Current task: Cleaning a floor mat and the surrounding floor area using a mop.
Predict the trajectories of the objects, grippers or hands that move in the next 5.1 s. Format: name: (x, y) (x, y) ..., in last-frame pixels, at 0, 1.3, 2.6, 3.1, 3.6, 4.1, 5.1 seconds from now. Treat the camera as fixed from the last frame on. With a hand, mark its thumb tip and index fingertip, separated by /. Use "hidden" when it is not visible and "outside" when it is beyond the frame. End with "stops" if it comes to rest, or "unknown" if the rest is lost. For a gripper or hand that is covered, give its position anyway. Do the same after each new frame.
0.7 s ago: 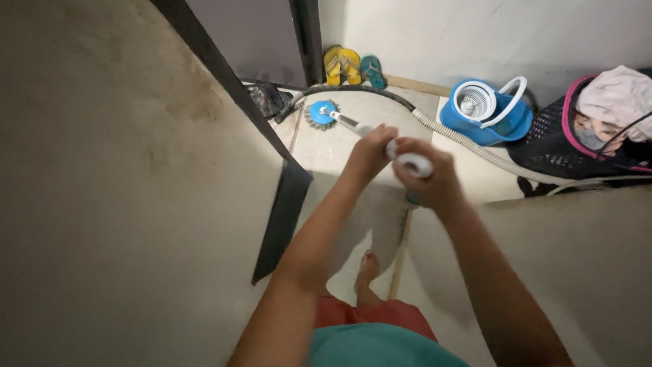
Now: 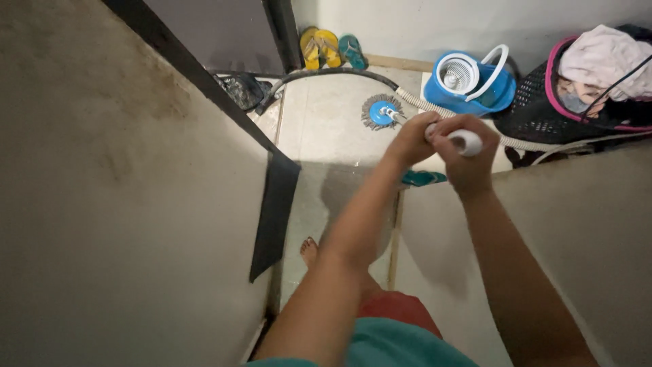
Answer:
spin mop with white handle and blue head: (413, 124) (425, 126) (322, 122) (407, 125) (401, 138) (314, 134) (462, 125)
left hand: (448, 139)/(443, 126) (433, 130)/(435, 117) (335, 125)/(331, 117) (420, 130)/(421, 128) (402, 151)/(401, 144) (327, 133)/(329, 126) (465, 140)/(469, 121)
right hand: (439, 132)/(439, 134) (473, 115)/(473, 126) (332, 124)/(336, 123) (412, 120)/(419, 118) (385, 135)/(390, 132) (317, 134)/(321, 133) (479, 125)/(483, 122)

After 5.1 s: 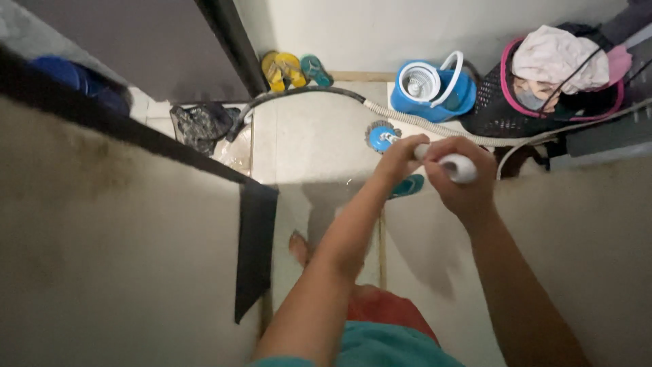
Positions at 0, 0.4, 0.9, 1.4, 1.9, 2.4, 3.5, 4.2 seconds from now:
spin mop with white handle and blue head: (420, 152) (368, 93) (261, 74) (252, 8) outside outside outside outside
left hand: (428, 161)/(429, 142) (388, 106)/(382, 96) (282, 87)/(275, 79) (275, 30)/(261, 8) (249, 18)/(244, 20) outside (343, 2)/outside (432, 2)/outside
right hand: (431, 159)/(434, 156) (362, 80)/(366, 76) (257, 60)/(257, 57) outside outside outside outside outside

